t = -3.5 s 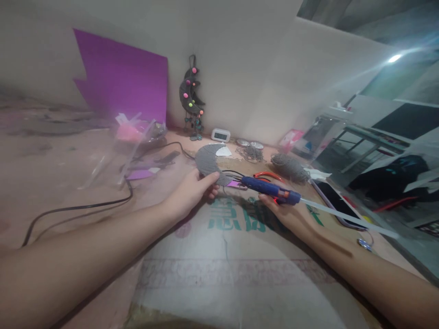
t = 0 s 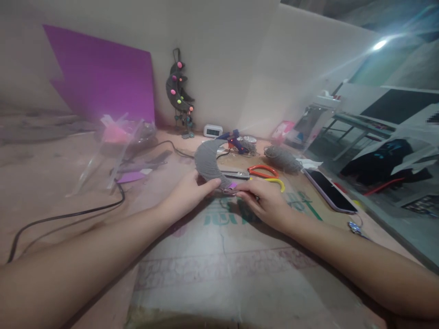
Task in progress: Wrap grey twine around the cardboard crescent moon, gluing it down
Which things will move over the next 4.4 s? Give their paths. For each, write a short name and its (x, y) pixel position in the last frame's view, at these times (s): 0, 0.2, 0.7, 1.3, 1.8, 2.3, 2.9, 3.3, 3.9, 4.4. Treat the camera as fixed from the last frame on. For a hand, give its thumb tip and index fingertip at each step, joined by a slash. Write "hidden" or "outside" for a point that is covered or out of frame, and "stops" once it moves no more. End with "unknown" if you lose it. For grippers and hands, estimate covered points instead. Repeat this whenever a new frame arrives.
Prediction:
grey twine-wrapped crescent moon: (205, 162) (209, 165) (207, 163) (208, 164) (221, 172) (243, 222) (236, 216) (233, 210) stops
left hand: (222, 180)/(218, 184) (222, 180)/(218, 188) (219, 172)/(213, 182) (220, 173)/(215, 183) (220, 176)/(216, 181) (231, 195)/(228, 173) (231, 199)/(233, 168) (230, 201)/(234, 170) (231, 202)/(239, 182) (230, 201)/(240, 186)
right hand: (238, 192)/(233, 193) (241, 186)/(239, 190) (242, 184)/(240, 189) (240, 190)/(241, 180) (250, 188)/(250, 191) (266, 172)/(266, 182) (258, 179)/(257, 189) (235, 204)/(234, 203) (237, 205)/(234, 207) (237, 205)/(232, 203)

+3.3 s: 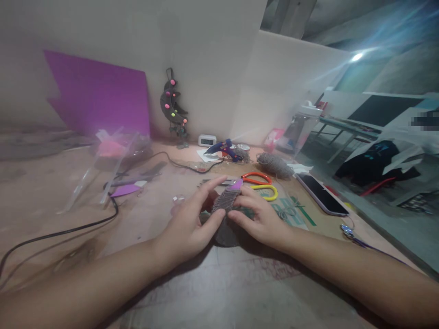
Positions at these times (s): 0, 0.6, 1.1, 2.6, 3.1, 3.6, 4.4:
left hand: (222, 210)/(225, 179) (223, 211)/(230, 191) (222, 210)/(231, 194) (218, 185)/(217, 195) unknown
right hand: (227, 212)/(227, 212) (229, 214)/(227, 215) (229, 214)/(225, 212) (231, 208)/(233, 214) (230, 207)/(235, 214) (231, 209)/(234, 215) (245, 200)/(240, 205)

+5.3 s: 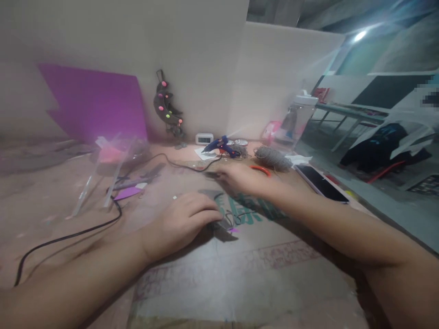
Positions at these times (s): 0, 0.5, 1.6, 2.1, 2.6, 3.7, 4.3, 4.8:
grey twine-wrapped crescent moon: (215, 208) (213, 202) (215, 203) (213, 199) (209, 196) (195, 249) (194, 260) (194, 263)
small pink thread snips: (218, 176) (240, 205) (248, 205) (252, 200) (258, 178) (243, 215) (244, 218) (246, 221)
left hand: (208, 215)/(222, 216) (206, 211)/(215, 216) (214, 215)/(228, 208) (212, 209)/(222, 201) (211, 200)/(208, 197) (222, 222)/(227, 217) (224, 228)/(230, 224) (221, 235)/(237, 230)
right hand: (221, 178)/(217, 177) (237, 211)/(231, 202) (232, 214)/(231, 217) (234, 205)/(236, 210) (255, 185)/(242, 181) (247, 215)/(242, 222) (247, 218)/(244, 226) (248, 221)/(244, 230)

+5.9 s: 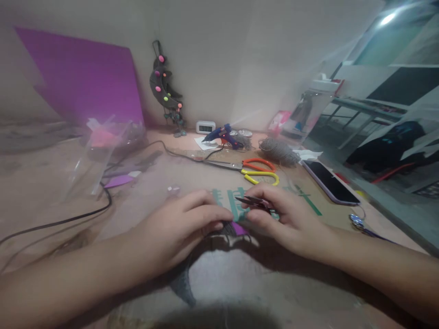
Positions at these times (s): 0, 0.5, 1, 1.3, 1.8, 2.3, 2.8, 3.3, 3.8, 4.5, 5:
grey twine-wrapped crescent moon: (184, 260) (215, 244) (178, 169) (199, 199) (198, 203) (197, 199) (196, 195) (196, 194) (195, 194) (195, 194) (199, 207)
small pink thread snips: (255, 204) (271, 267) (259, 205) (244, 194) (237, 203) (241, 199) (246, 194) (246, 196) (243, 192) (257, 164) (228, 219)
left hand: (215, 223)/(232, 220) (203, 246)/(229, 240) (193, 225)/(207, 224) (209, 232)/(209, 216) (207, 223)/(219, 212) (206, 226)/(217, 229) (208, 228)/(221, 229) (207, 229)/(221, 229) (207, 229)/(219, 229) (205, 227)/(219, 223) (207, 221)/(217, 204)
right hand: (245, 212)/(244, 209) (262, 245)/(243, 244) (244, 207)/(242, 206) (241, 200)/(235, 196) (230, 208)/(230, 209) (232, 208)/(235, 210) (239, 205)/(251, 208) (240, 206)/(254, 208) (237, 197)/(245, 199) (260, 167)/(248, 166) (237, 225)/(228, 212)

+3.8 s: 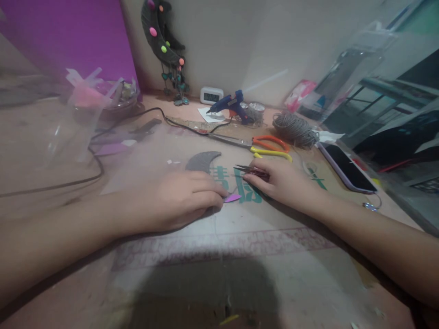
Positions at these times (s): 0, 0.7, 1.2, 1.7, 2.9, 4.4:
grey twine-wrapped crescent moon: (199, 169) (199, 169) (202, 183) (198, 181) (197, 181) (201, 178)
small pink thread snips: (252, 171) (277, 138) (235, 199) (233, 191) (244, 179) (240, 185)
left hand: (210, 208)/(224, 208) (209, 205)/(224, 202) (211, 199)/(223, 182) (210, 195)/(217, 179) (209, 194)/(218, 178) (213, 185)/(210, 188)
right hand: (244, 176)/(253, 180) (281, 141)/(263, 141) (245, 205)/(235, 191) (243, 198)/(239, 191) (249, 182)/(244, 181) (249, 191)/(235, 182)

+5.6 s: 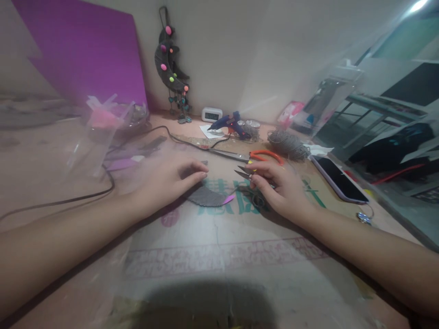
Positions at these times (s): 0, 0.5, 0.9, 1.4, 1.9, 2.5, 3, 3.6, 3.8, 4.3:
grey twine-wrapped crescent moon: (196, 191) (196, 191) (196, 191) (196, 191) (196, 191) (203, 189) (211, 188) (226, 169) (223, 166) (206, 156)
small pink thread snips: (251, 175) (249, 176) (250, 176) (251, 174) (251, 166) (247, 173) stops
left hand: (206, 174)/(206, 174) (199, 175)/(204, 176) (207, 175)/(207, 176) (205, 173)/(198, 177) (212, 188)/(206, 190) (218, 214)/(211, 195) (216, 203)/(222, 182) (214, 178)/(213, 161) (214, 177)/(214, 156) (215, 177)/(215, 176)
right hand: (254, 178)/(245, 170) (253, 178)/(244, 171) (253, 177)/(243, 171) (253, 175)/(244, 171) (254, 171)/(243, 160) (249, 188)/(250, 190) (238, 198)/(237, 205) (247, 189)/(246, 197) (246, 195)/(243, 200) (244, 199)/(248, 200)

